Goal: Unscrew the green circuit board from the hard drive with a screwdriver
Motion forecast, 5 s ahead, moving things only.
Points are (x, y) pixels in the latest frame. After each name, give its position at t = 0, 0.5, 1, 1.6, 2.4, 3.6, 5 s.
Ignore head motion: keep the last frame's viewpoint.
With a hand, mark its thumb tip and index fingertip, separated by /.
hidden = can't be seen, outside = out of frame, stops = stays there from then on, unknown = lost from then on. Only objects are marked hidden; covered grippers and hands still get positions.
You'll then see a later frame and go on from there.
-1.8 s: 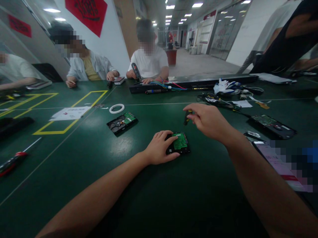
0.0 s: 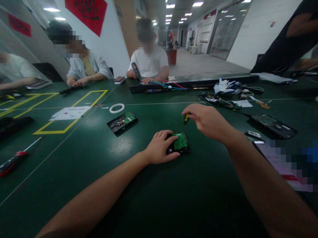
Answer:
right hand: (192, 115)/(182, 116) (187, 115)/(186, 113) (187, 115)/(187, 113) (188, 114)/(181, 110) (183, 118)/(192, 118) (186, 117)/(184, 118) (189, 118)/(183, 112)

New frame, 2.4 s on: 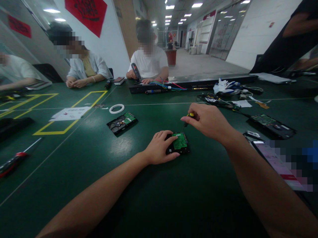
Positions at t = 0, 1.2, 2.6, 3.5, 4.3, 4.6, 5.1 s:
right hand: (183, 118)/(191, 118) (185, 117)/(184, 118) (188, 118)/(182, 113) (189, 118)/(182, 115) stops

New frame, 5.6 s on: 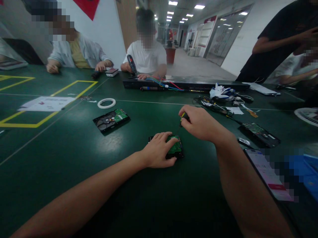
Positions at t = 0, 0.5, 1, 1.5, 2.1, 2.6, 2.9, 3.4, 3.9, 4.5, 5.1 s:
black and yellow screwdriver: (182, 119) (184, 123) (184, 124) stops

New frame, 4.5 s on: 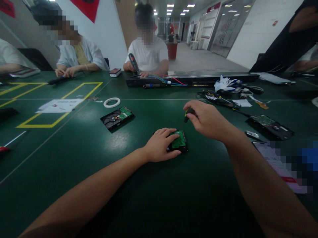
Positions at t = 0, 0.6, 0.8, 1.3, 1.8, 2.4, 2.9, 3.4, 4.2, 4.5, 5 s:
right hand: (190, 115)/(185, 112) (184, 116)/(184, 111) (181, 116)/(184, 111) (185, 116)/(180, 113) (189, 116)/(184, 115) (178, 116)/(189, 115) (180, 116)/(190, 116) (184, 114)/(189, 114) (184, 113)/(185, 110) (185, 114)/(185, 113) (186, 117)/(182, 113)

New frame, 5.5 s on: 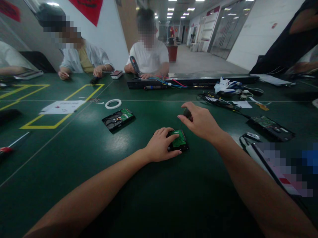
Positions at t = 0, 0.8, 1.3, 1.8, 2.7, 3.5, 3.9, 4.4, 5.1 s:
right hand: (181, 116)/(180, 109) (184, 117)/(179, 107) (184, 115)/(180, 104) (181, 113)/(181, 108) (188, 113)/(181, 105) (183, 113)/(181, 107) (184, 112)/(178, 108) stops

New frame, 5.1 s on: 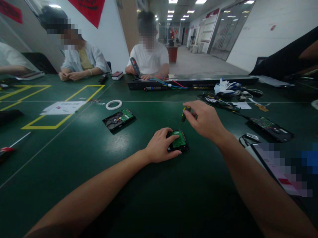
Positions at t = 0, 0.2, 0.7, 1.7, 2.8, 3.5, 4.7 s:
right hand: (186, 111)/(182, 106) (185, 112)/(181, 106) (186, 111)/(183, 106) (185, 112)/(186, 108) (183, 113)/(187, 111) (184, 113)/(183, 109) (185, 114)/(186, 110)

